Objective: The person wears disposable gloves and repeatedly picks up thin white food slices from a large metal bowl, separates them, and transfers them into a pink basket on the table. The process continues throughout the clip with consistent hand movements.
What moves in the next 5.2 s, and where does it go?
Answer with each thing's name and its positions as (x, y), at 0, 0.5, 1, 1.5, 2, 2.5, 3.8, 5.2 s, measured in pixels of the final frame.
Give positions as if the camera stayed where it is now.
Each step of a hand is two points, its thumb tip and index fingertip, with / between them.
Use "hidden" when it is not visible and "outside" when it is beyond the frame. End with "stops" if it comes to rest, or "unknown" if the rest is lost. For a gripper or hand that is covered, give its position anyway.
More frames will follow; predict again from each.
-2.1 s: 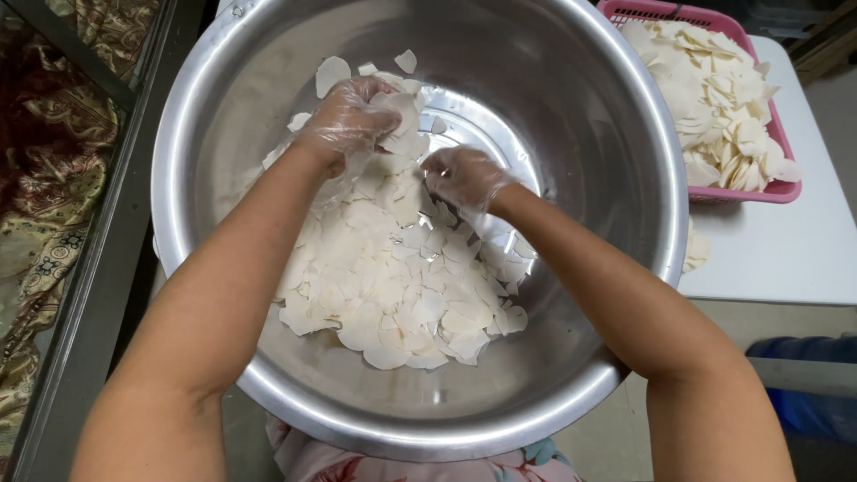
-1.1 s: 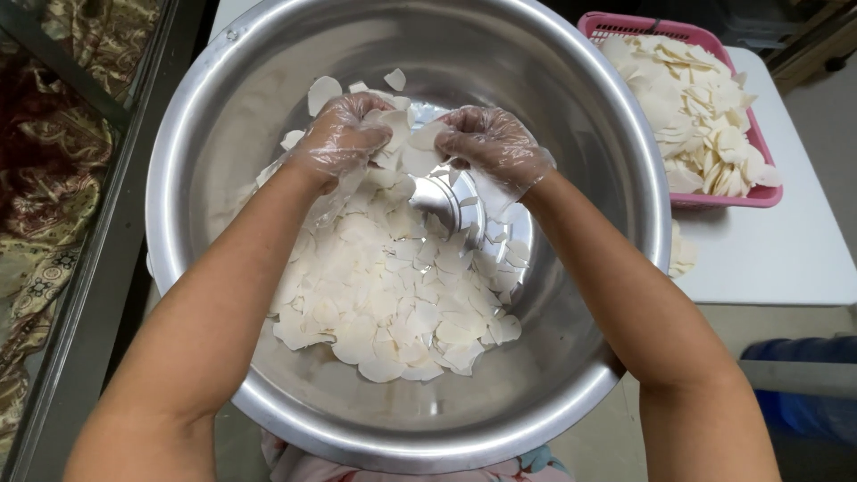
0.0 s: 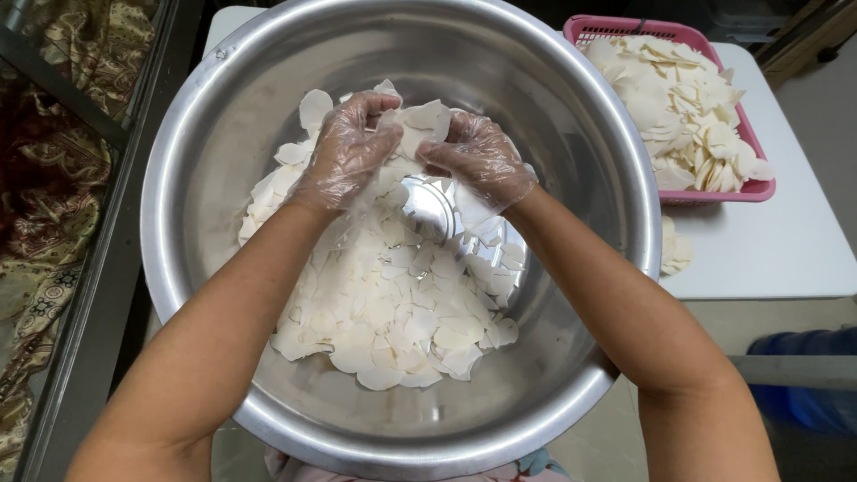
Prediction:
bunch of thin white slices: (420, 127) (438, 122) (714, 58) hidden hidden hidden hidden hidden
bunch of thin white slices: hidden hidden hidden hidden hidden hidden (425, 99) (452, 128)
left hand: (399, 127)/(403, 107) (394, 116)/(391, 97) (354, 95)/(357, 82) (355, 81)/(358, 79) (341, 63)/(347, 60) (358, 71)/(364, 70) (411, 103)/(418, 90) (424, 131)/(437, 126)
right hand: (408, 146)/(414, 138) (440, 120)/(445, 120) (737, 58)/(733, 72) (699, 108)/(691, 76) (402, 236)/(394, 226) (378, 248)/(363, 232) (442, 119)/(438, 101) (465, 117)/(458, 123)

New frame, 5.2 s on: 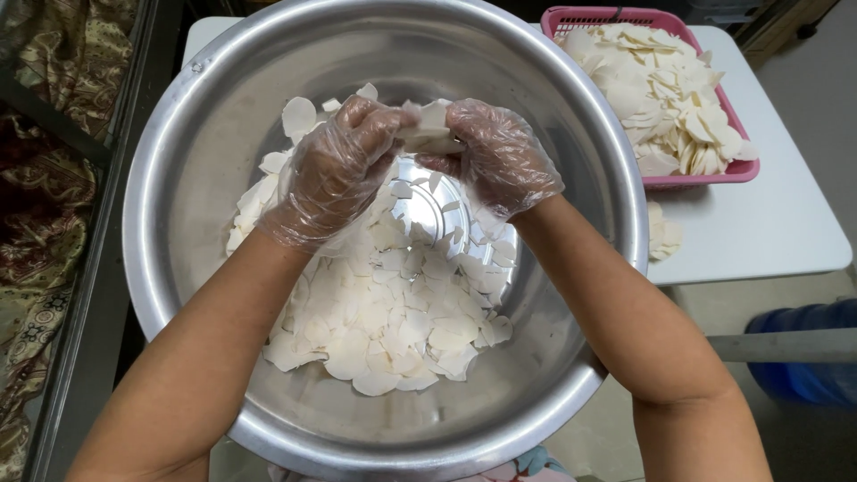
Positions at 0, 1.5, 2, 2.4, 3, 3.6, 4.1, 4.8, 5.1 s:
bunch of thin white slices: (428, 126) (423, 128) (406, 144) (388, 134) (405, 127) (412, 137) (585, 48) (628, 218) (664, 127)
left hand: (399, 131)/(411, 125) (413, 147)/(395, 148) (380, 128)/(401, 122) (371, 124)/(383, 109) (400, 140)/(394, 119) (397, 125)/(394, 134) (380, 123)/(381, 133) (373, 111)/(381, 114) (374, 103)/(379, 114)
right hand: (442, 114)/(435, 121) (436, 130)/(445, 97) (433, 114)/(422, 123) (420, 132)/(440, 126) (418, 138)/(431, 111) (405, 139)/(427, 110) (609, 50)/(620, 28) (650, 218)/(641, 211) (676, 141)/(676, 107)

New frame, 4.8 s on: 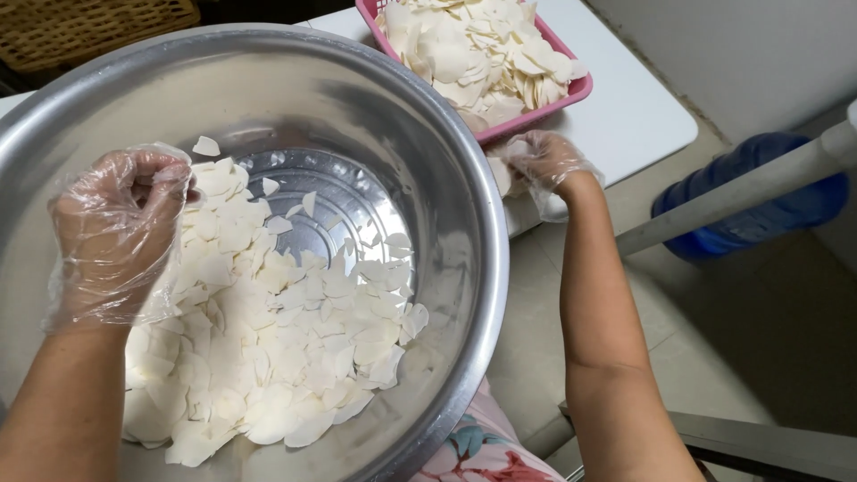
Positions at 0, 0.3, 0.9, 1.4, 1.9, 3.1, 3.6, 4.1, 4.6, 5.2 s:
bunch of thin white slices: (501, 171) (496, 76) hidden hidden hidden hidden hidden hidden hidden hidden
bunch of thin white slices: hidden hidden hidden hidden hidden (281, 412) (227, 194) (219, 177) (214, 170) (227, 180)
left hand: (173, 170)/(185, 169) (165, 162)/(179, 171) (124, 157)/(142, 159) (111, 161)/(124, 158) (126, 174)/(140, 173) (145, 178)/(148, 174) (190, 192)/(189, 208) (186, 192)/(211, 184) (158, 173)/(185, 162) (208, 199)/(200, 167)
right hand: (519, 165)/(510, 161) (510, 86)/(501, 53) (300, 129)/(293, 115) (318, 348)/(302, 321) (309, 377)/(301, 370) (292, 409)/(288, 415) (232, 218)/(232, 211) (245, 160)/(243, 155) (251, 142)/(249, 137) (271, 131)/(260, 129)

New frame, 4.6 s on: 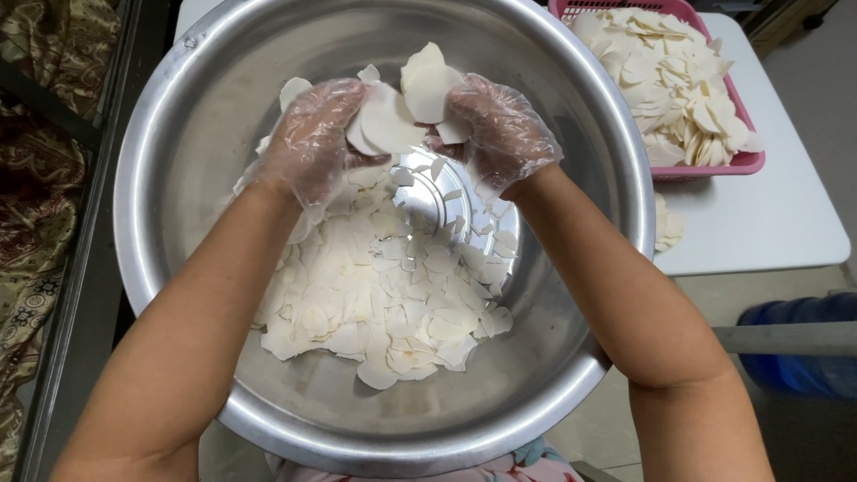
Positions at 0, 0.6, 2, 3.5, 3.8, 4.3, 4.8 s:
bunch of thin white slices: (404, 107) (409, 120) (405, 119) (404, 121) (403, 124) (393, 119) (397, 131)
left hand: (369, 92)/(381, 91) (395, 130)/(396, 100) (375, 106)/(379, 91) (389, 117)/(376, 102) (389, 115)/(390, 116) (382, 111)/(380, 104) (396, 118)/(387, 113)
right hand: (449, 95)/(441, 89) (465, 91)/(449, 86) (419, 126)/(427, 93) (425, 117)/(425, 89) (431, 148)/(409, 96) (437, 129)/(431, 69) (414, 125)/(413, 110)

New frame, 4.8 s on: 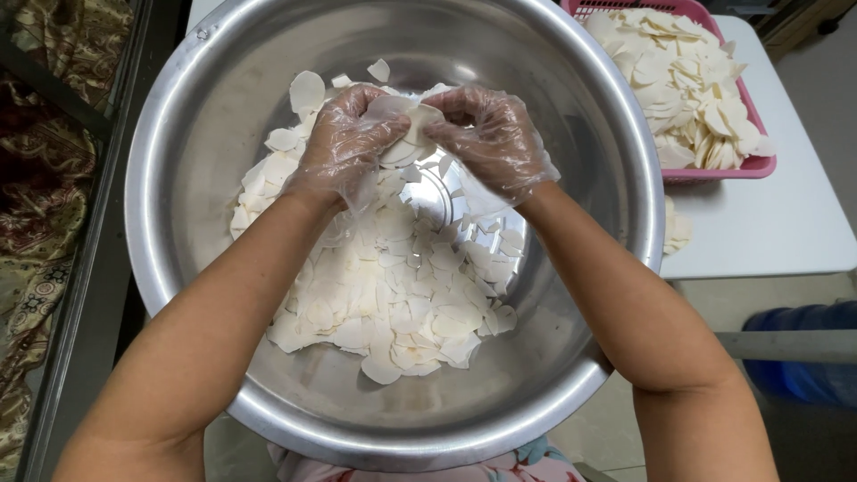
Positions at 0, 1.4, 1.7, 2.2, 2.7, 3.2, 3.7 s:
bunch of thin white slices: (406, 130) (359, 71) (463, 155) (558, 89) hidden hidden hidden
left hand: (405, 116)/(396, 111) (360, 79)/(350, 49) (462, 148)/(469, 111) (431, 103)/(424, 70) (382, 68)/(380, 56) (317, 41)/(307, 27) (311, 48)/(314, 36)
right hand: (424, 124)/(422, 108) (653, 210)/(647, 201) (536, 189)/(532, 133) (557, 95)/(566, 81) (695, 114)/(704, 74) (400, 254)/(394, 226) (364, 303)/(326, 267)

